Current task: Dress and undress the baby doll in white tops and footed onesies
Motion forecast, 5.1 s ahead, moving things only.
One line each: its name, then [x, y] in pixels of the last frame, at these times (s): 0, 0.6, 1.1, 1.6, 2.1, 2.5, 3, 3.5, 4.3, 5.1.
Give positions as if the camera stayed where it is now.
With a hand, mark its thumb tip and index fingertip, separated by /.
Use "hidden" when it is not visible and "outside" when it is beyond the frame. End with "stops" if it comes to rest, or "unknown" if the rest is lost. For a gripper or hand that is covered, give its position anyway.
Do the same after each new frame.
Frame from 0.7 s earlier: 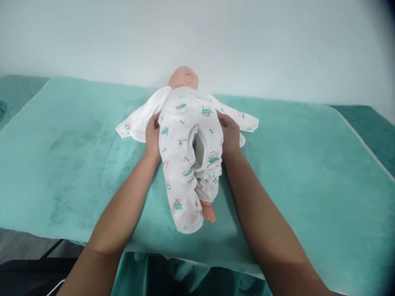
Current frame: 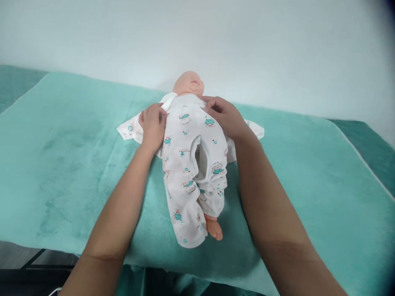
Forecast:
baby doll: [191, 130] [190, 132] [190, 132] [190, 132] [190, 132] [190, 132] [190, 137] [188, 140] stops
white baby top with teal print: [190, 120] [190, 120] [190, 120] [190, 120] [190, 120] [190, 120] [190, 120] [190, 120] [187, 132] [189, 136]
white baby pants with teal print: [194, 164] [193, 163] [191, 162] [192, 167] [191, 168] [191, 168] [189, 172] [186, 174] [188, 200] [188, 200]
left hand: [165, 117]/[168, 116] [163, 115]/[169, 109] [156, 153]/[162, 144] [164, 167]/[166, 165] [163, 166]/[168, 164] [166, 167]/[170, 158] [171, 169]/[175, 156] [160, 167]/[163, 172] [145, 147]/[147, 144] [193, 165]/[201, 162]
right hand: [200, 110]/[206, 114] [210, 113]/[210, 109] [214, 208]/[217, 197] [231, 240]/[227, 246] [270, 268]/[249, 266] [205, 170]/[200, 166] [207, 178]/[207, 182] [206, 180]/[202, 184] [222, 121]/[233, 132] [201, 108]/[205, 115]

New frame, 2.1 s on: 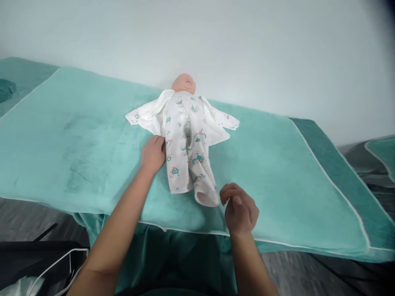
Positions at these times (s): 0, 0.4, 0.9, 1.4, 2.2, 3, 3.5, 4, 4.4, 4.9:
white baby top with teal print: [183, 113] [183, 113] [183, 113] [183, 113] [183, 118] [184, 120] stops
white baby pants with teal print: [187, 146] [187, 146] [185, 148] [182, 148] [183, 163] stops
left hand: [164, 145]/[167, 144] [166, 146]/[170, 140] [170, 148]/[173, 138] [162, 145]/[164, 150] [150, 129]/[151, 128] [188, 138]/[194, 137] [185, 93]/[185, 97] [188, 92]/[190, 96] [188, 92]/[187, 94] [188, 92]/[187, 92]
right hand: [234, 193]/[223, 199] [197, 149]/[193, 147] [198, 153]/[197, 156] [197, 154]/[194, 158] [209, 109]/[216, 117] [194, 100]/[197, 106] [198, 99]/[197, 101] [196, 100]/[195, 98] [194, 98]/[190, 94] [192, 99]/[189, 95]

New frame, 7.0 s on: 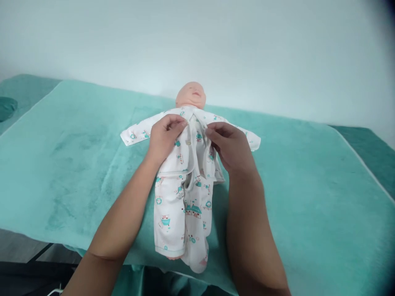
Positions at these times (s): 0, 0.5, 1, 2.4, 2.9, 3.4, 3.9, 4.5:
left hand: [185, 124]/[186, 124] [192, 126]/[192, 126] [192, 129]/[191, 126] [185, 129]/[179, 126] [187, 147]/[187, 147] [193, 149]/[190, 149] [194, 146]/[191, 147] [194, 150]/[192, 142]
right hand: [204, 130]/[206, 130] [195, 131]/[196, 128] [190, 136]/[193, 130] [191, 135]/[192, 128] [190, 151]/[200, 158] [197, 146]/[201, 152] [198, 142]/[198, 152] [191, 154]/[193, 148]

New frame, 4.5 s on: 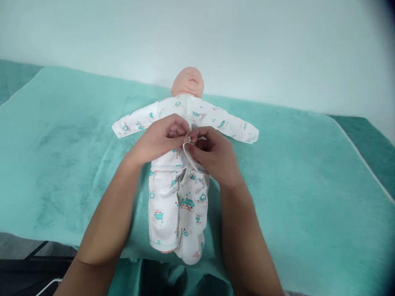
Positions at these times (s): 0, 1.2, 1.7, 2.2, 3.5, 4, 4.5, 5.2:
left hand: [190, 140]/[188, 133] [170, 115]/[160, 127] [162, 115]/[155, 129] [146, 121]/[139, 109] [140, 115]/[146, 104] [152, 114]/[156, 111] [154, 118]/[162, 118] [168, 114]/[163, 122]
right hand: [186, 146]/[189, 138] [207, 127]/[210, 118] [204, 126]/[206, 119] [238, 132]/[248, 124] [203, 174]/[215, 173] [174, 227]/[180, 224] [154, 256]/[158, 256] [209, 126]/[214, 136]

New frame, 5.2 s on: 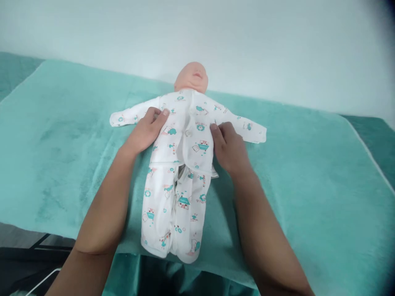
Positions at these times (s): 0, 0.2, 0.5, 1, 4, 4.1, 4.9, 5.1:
white baby pants with teal print: [176, 194] [177, 193] [179, 185] [176, 182] [175, 188] stops
bundle of cream baby clothes: hidden hidden hidden hidden outside outside [288, 191] [288, 191]
left hand: [169, 111]/[165, 119] [171, 116]/[166, 117] [177, 116]/[177, 104] [159, 124]/[162, 120] outside outside [177, 100]/[185, 91] [179, 98]/[188, 88]
right hand: [212, 124]/[217, 135] [214, 122]/[216, 134] [218, 122]/[218, 126] [211, 131]/[210, 135] unknown

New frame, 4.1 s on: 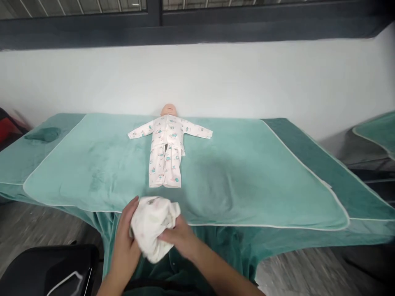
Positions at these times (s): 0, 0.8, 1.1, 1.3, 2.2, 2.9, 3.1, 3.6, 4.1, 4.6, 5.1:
bundle of cream baby clothes: [154, 228] [217, 150] stops
left hand: [143, 223]/[138, 202] [162, 121]/[166, 118] [164, 121]/[168, 117] [165, 121]/[169, 115] [165, 130]/[169, 125] [164, 130]/[171, 127] [164, 130]/[171, 127] [163, 130]/[168, 127] [166, 134]/[170, 133] [169, 135]/[168, 134] [165, 131]/[163, 131]
right hand: [156, 234]/[152, 204] [180, 119]/[179, 117] [169, 117]/[169, 117] [167, 119]/[170, 119] [170, 120]/[167, 121] [171, 119]/[168, 120] [171, 118]/[168, 119] [170, 118]/[168, 119] [168, 125]/[167, 131] [172, 128]/[169, 128] [177, 122]/[175, 126]

